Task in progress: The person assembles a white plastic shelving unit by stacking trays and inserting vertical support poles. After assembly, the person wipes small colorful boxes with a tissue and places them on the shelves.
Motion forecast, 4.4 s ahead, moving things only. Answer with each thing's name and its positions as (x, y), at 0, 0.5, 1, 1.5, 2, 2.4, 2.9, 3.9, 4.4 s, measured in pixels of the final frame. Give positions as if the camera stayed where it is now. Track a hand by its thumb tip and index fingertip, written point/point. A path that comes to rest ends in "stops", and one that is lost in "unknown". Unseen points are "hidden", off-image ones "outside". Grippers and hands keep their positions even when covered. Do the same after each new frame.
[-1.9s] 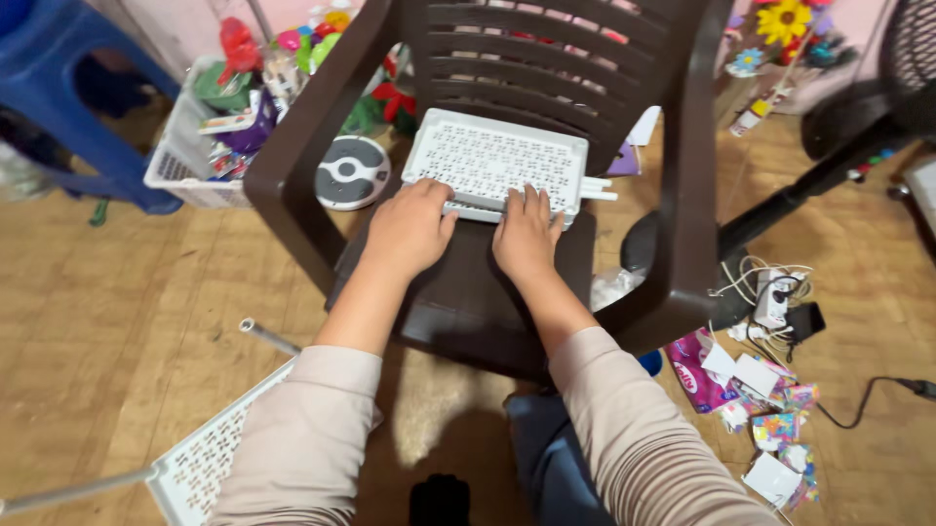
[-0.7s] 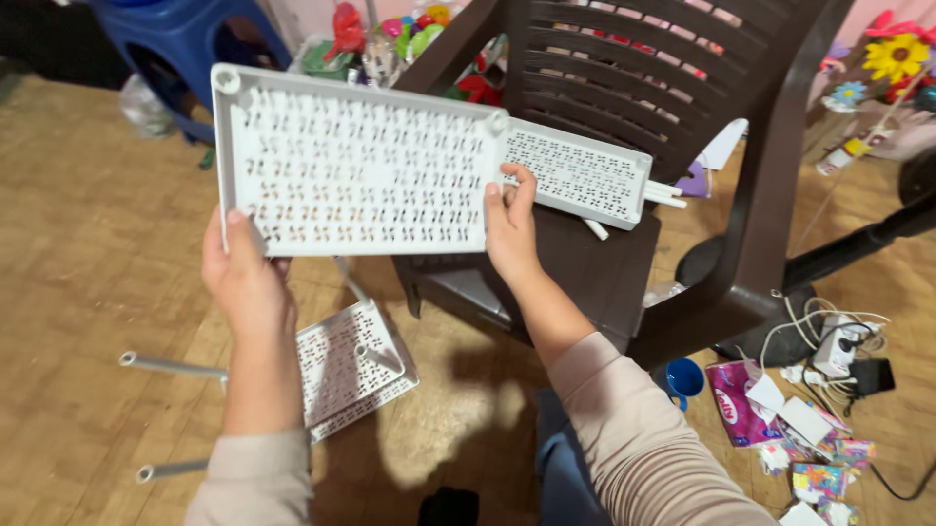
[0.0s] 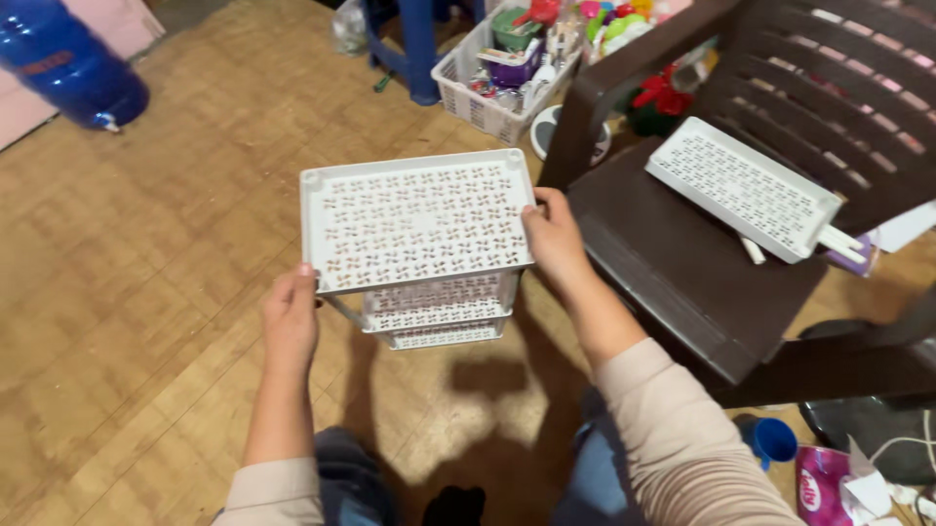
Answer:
white perforated plastic tray: (418, 219) (436, 229) (438, 228) (437, 227) (434, 229) (433, 239) stops
left hand: (307, 269)/(322, 273) (329, 277)/(328, 264) (333, 274)/(335, 265) (300, 256)/(330, 259) (328, 197)/(346, 201) (297, 189)/(363, 190) (309, 184)/(358, 193) (330, 179)/(346, 198) (340, 171)/(334, 193)
right hand: (524, 209)/(527, 196) (532, 211)/(534, 197) (532, 216)/(536, 202) (528, 220)/(531, 203) (528, 216)/(532, 196) (527, 228)/(530, 199) (529, 232)/(530, 207) (530, 226)/(532, 208) (529, 223)/(532, 212)

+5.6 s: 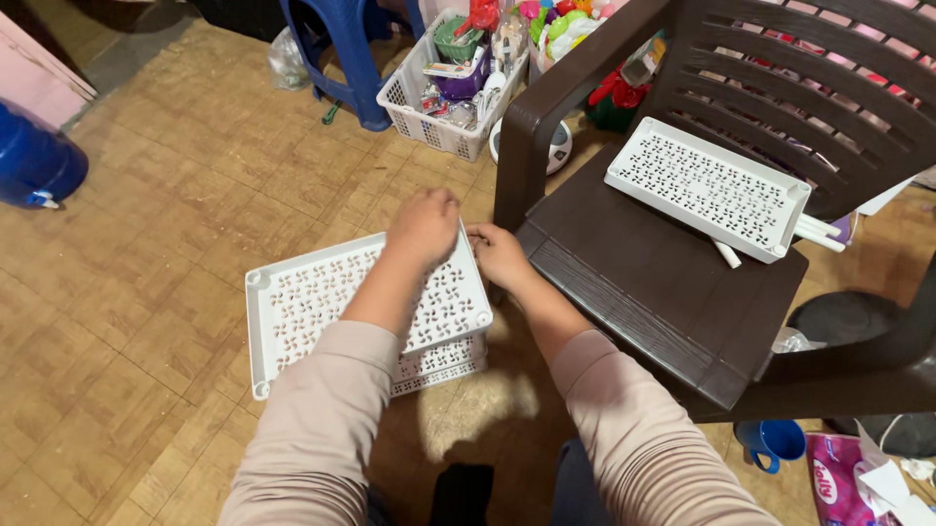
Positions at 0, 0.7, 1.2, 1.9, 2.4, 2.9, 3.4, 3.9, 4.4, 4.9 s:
white perforated plastic tray: (351, 300) (345, 307) (355, 296) (357, 306) (370, 301) (366, 311) stops
white perforated plastic tray: (705, 187) (705, 187) (705, 187) (705, 187) (705, 187) (705, 187) (711, 183) (666, 131) (530, 106) (371, 251)
white plastic support pole: (727, 253) (727, 253) (727, 253) (727, 253) (727, 253) (727, 253) (717, 230) (708, 207) (699, 186) (640, 128)
left hand: (454, 203)/(455, 204) (467, 181)/(448, 155) (486, 284)/(479, 247) (502, 258)/(460, 210) (300, 291)/(232, 254) (323, 292)/(264, 255) (526, 252)/(504, 200) (656, 214)/(617, 179) (512, 171)/(505, 147) (338, 288)/(336, 264)
right hand: (470, 238)/(460, 234) (481, 262)/(469, 266) (470, 345)/(471, 344) (495, 322)/(482, 321) (447, 259)/(472, 194) (423, 290)/(440, 227) (683, 233)/(735, 199) (712, 205)/(712, 201) (671, 236)/(714, 209) (592, 196)/(597, 189)

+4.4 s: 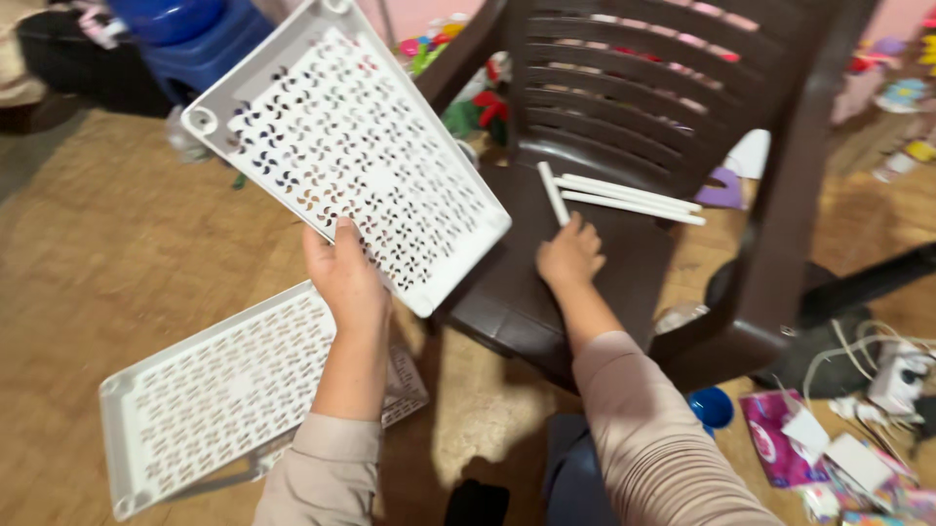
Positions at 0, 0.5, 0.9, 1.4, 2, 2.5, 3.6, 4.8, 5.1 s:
white perforated plastic tray: (355, 158) (206, 335) (191, 413) (231, 458) (13, 450) outside outside outside (161, 228)
white plastic support pole: (554, 196) (471, 159) (288, 260) (229, 295) (144, 333) (108, 431) (13, 466) hidden hidden
left hand: (344, 222)/(335, 201) (183, 375)/(181, 349) (159, 440)/(160, 415) (167, 449)/(211, 423) (21, 504)/(54, 462) outside outside outside (229, 306)/(178, 280)
right hand: (546, 244)/(577, 213) (455, 224)/(458, 217) (331, 305)/(333, 303) (299, 340)/(295, 338) (252, 362)/(239, 368) (140, 423)/(180, 444) (61, 452)/(103, 471) (538, 247)/(543, 228) (595, 226)/(624, 189)

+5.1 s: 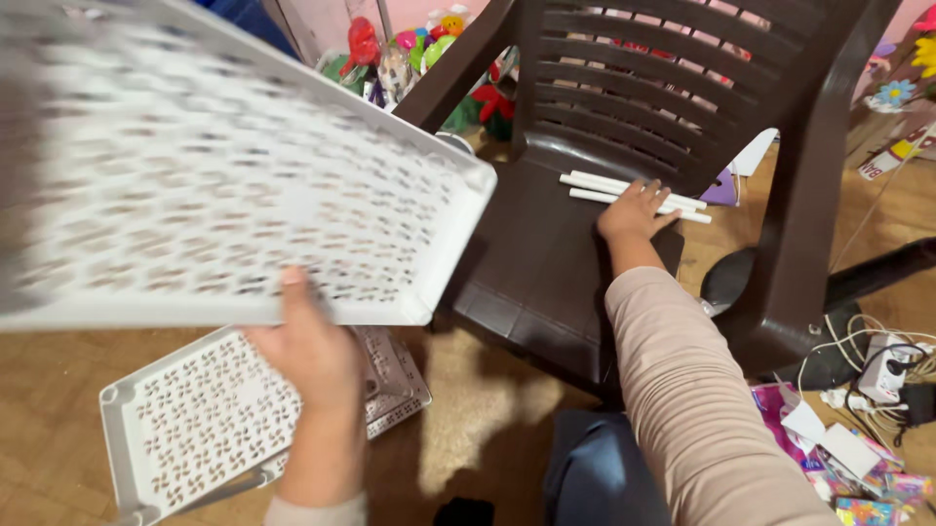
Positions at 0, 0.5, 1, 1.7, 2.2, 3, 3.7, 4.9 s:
white perforated plastic tray: (249, 190) (295, 218) outside outside outside outside outside outside
white plastic support pole: hidden hidden hidden (271, 309) (358, 305) (383, 324) (311, 375) (311, 375)
white plastic support pole: hidden hidden hidden (184, 438) (184, 438) (184, 438) (208, 427) (3, 324)
left hand: (294, 275)/(242, 250) (313, 293)/(268, 268) outside outside outside outside outside outside
right hand: (611, 214)/(640, 179) (582, 227)/(591, 212) (314, 322)/(306, 302) (265, 274)/(291, 287) (366, 273)/(397, 310) (381, 299)/(394, 330) (280, 395)/(265, 374) (60, 285)/(103, 312)

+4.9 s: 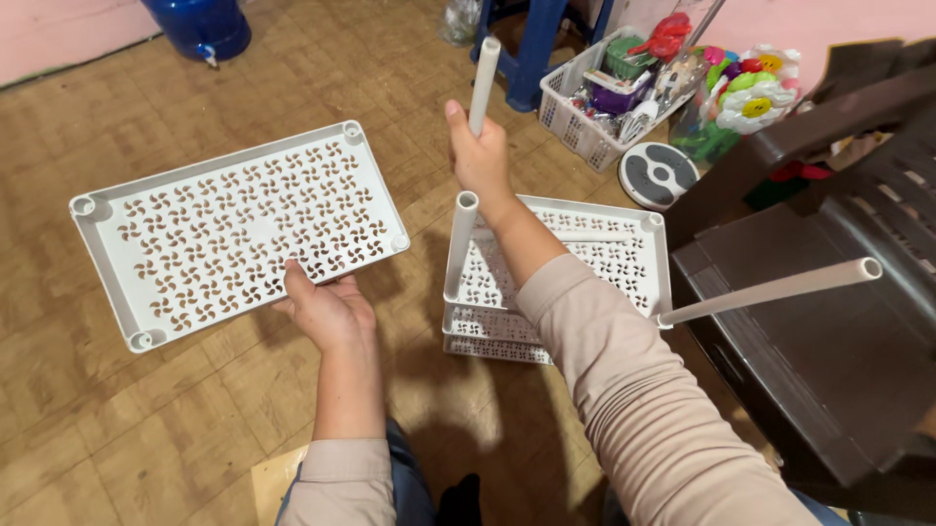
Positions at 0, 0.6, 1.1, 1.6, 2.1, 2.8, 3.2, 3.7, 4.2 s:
white perforated plastic tray: (246, 234) (246, 226) (249, 223) (265, 215) (275, 208) (285, 211) (280, 216) (278, 220) (258, 223)
white plastic support pole: (478, 110) (467, 122) (467, 122) (467, 122) (467, 122) (467, 122) (467, 122) (467, 122) (464, 132)
white plastic support pole: (588, 237) (560, 242) (717, 198) (888, 139) (758, 159) (729, 157) (722, 156) (732, 166) (732, 166)
left hand: (291, 263)/(264, 259) (293, 258)/(263, 255) (299, 255)/(267, 252) (312, 248)/(283, 243) (322, 244)/(292, 237) (326, 248)/(295, 234) (323, 251)/(290, 239) (320, 255)/(285, 244) (305, 258)/(268, 250)
right hand: (457, 100)/(462, 138) (483, 232)/(499, 205) (669, 206)/(674, 184) (923, 98)/(867, 114) (754, 119)/(730, 110) (708, 135)/(699, 156) (697, 141)/(695, 163) outside (451, 173)/(463, 137)

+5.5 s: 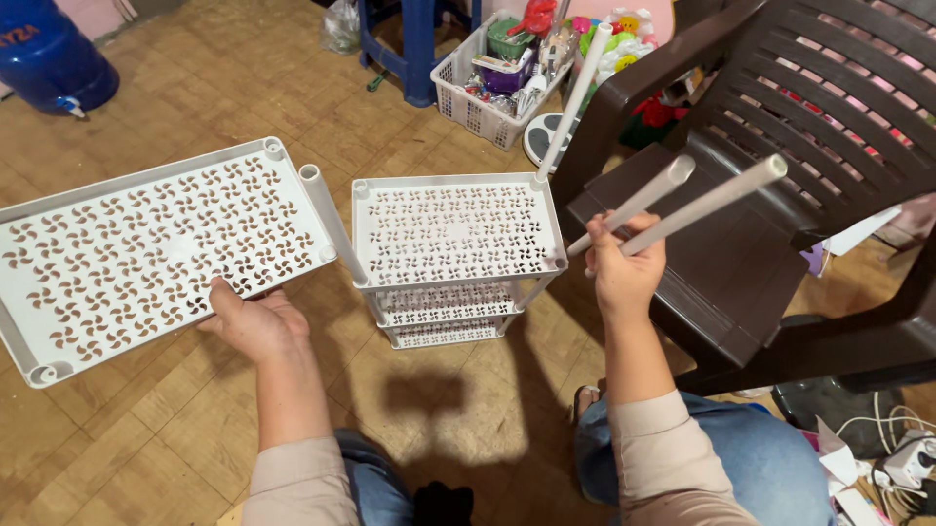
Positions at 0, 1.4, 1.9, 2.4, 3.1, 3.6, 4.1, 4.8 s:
white perforated plastic tray: (164, 254) (152, 262) (147, 266) (150, 265) (169, 252) (161, 254) (156, 266) (151, 256)
white plastic support pole: (632, 207) (351, 83) (343, 111) (343, 111) (343, 111) (343, 111) (343, 111) (366, 100)
white plastic support pole: (699, 209) (329, 99) (380, 130) (617, 166) (643, 208) (622, 218) stops
left hand: (218, 279)/(183, 279) (210, 287)/(177, 286) (204, 290)/(169, 292) (207, 289)/(171, 292) (218, 279)/(182, 277) (207, 284)/(173, 282) (204, 287)/(167, 283) (208, 280)/(176, 284)
right hand: (597, 221)/(611, 215) (369, 144)/(369, 133) (406, 183)/(409, 150) (602, 173)/(595, 168) (637, 181)/(629, 202) (604, 201)/(602, 226) (560, 235)/(593, 232) (376, 110)/(371, 70)

